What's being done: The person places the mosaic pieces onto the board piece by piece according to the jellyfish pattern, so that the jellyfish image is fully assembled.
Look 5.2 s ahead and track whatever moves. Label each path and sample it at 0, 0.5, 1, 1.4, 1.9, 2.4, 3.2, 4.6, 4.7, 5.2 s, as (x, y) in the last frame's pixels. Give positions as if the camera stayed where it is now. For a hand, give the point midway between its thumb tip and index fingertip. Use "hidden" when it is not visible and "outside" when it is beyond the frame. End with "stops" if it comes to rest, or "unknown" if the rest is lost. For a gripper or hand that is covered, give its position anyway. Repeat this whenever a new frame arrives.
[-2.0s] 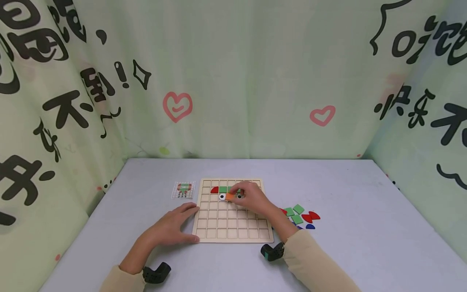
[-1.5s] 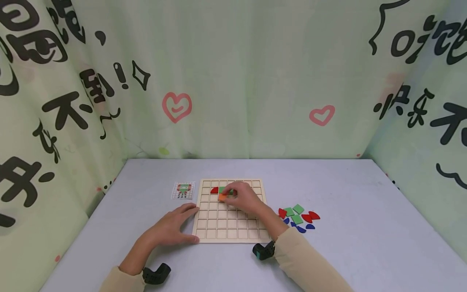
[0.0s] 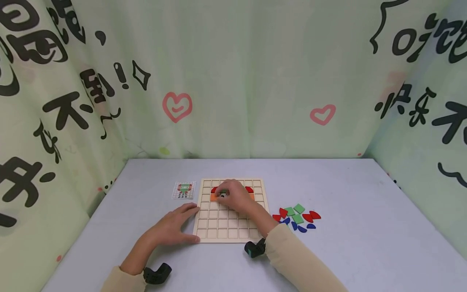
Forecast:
red quarter-circle tile: (283, 213) (283, 213) (283, 213) (283, 213) (283, 213) (283, 212) (279, 209) (249, 205) (247, 205) (236, 204)
right hand: (223, 196) (235, 194) (255, 196) (270, 197) (284, 204) (287, 210) (285, 208) (257, 204) (255, 204) (245, 204)

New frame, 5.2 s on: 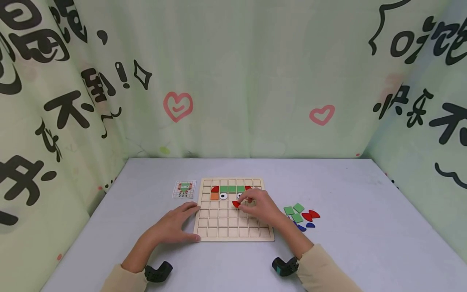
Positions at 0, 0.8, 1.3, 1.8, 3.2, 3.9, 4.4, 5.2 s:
red quarter-circle tile: (236, 204) (221, 205) (215, 206) stops
right hand: (245, 203) (230, 205) (223, 205) (223, 205) (250, 202) (267, 203) (281, 204) (295, 209)

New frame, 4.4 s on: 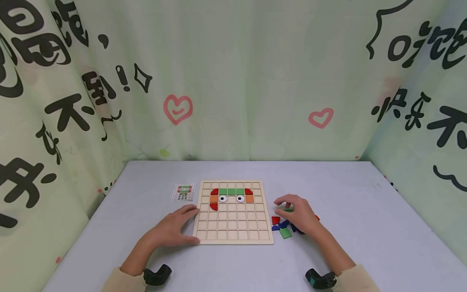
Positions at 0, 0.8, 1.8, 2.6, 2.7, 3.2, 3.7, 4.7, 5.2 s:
green square tile: (289, 210) (288, 214) (282, 211) (260, 208) (258, 208) (242, 208) (232, 208) (221, 206) (223, 207)
right hand: (280, 206) (294, 211) (287, 209) (266, 208) (263, 208) (249, 208) (239, 207) (230, 206) (237, 207)

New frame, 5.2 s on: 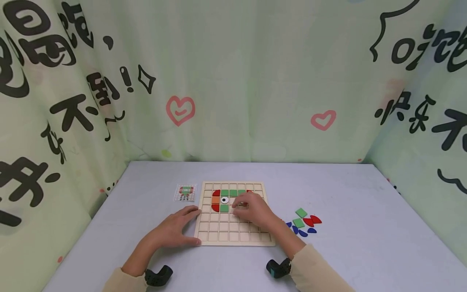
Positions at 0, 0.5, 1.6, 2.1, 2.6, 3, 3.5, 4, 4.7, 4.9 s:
green square tile: (301, 213) (301, 213) (302, 214) (301, 213) (296, 213) (288, 210) (275, 209) (262, 209) (245, 209) (242, 209)
right hand: (238, 209) (260, 210) (302, 216) (307, 213) (301, 211) (292, 209) (280, 207) (267, 209) (252, 210) (249, 210)

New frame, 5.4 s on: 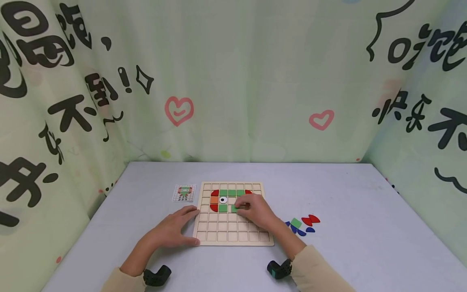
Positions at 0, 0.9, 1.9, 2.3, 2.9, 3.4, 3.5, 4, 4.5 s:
green square tile: (286, 235) (286, 235) (286, 235) (286, 235) (285, 233) (284, 232) (284, 230) (269, 219) (253, 213)
right hand: (242, 208) (249, 206) (286, 217) (291, 226) (289, 231) (290, 230) (291, 229) (276, 219) (260, 213)

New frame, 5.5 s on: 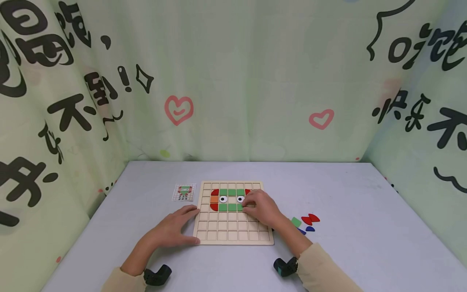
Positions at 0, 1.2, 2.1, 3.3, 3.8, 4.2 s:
red quarter-circle tile: hidden (274, 219) (275, 217) (255, 209) (250, 208) (250, 207)
right hand: (248, 206) (277, 216) (276, 217) (259, 206) (257, 206) (256, 204)

